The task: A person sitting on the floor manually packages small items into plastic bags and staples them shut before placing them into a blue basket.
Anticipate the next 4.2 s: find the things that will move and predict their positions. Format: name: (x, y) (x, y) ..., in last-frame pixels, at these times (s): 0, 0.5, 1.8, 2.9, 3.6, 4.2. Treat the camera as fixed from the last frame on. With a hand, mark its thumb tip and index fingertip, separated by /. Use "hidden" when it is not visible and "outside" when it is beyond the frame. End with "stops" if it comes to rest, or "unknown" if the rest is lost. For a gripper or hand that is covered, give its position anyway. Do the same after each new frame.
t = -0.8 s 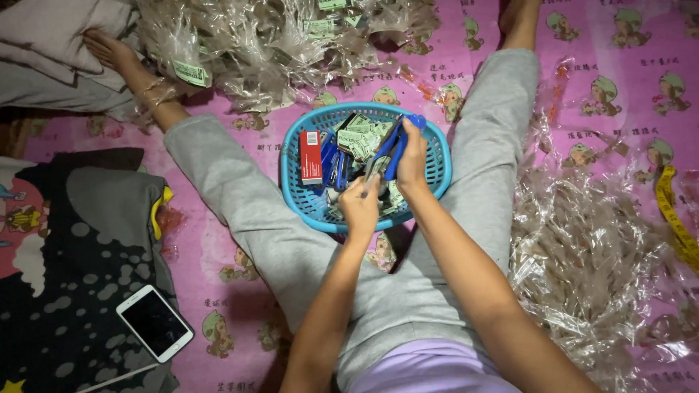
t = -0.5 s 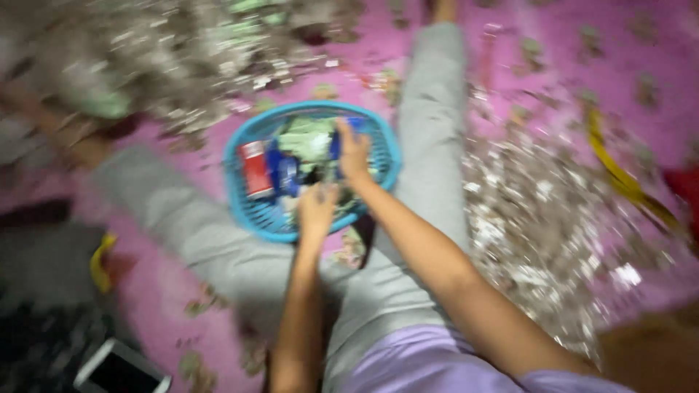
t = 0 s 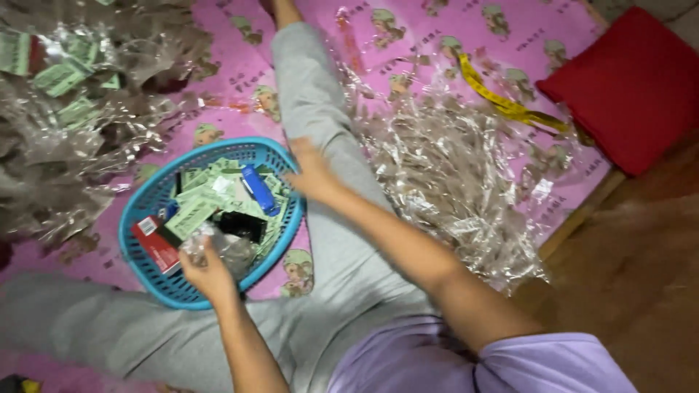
filled clear plastic packet: (222, 249) (208, 238) stops
bunch of small clear plastic bags: hidden hidden (376, 177) (355, 191) (315, 194) (336, 214)
left hand: (207, 235)/(194, 238) (199, 248)/(162, 250) (372, 187)/(388, 202) (367, 189)/(374, 211) (315, 169)/(340, 160) (363, 209)/(368, 221)
right hand: (282, 172)/(283, 145) (433, 141)/(445, 131) (472, 114)/(471, 121) (390, 189)/(382, 165) (392, 179)/(403, 179) (340, 184)/(335, 171)

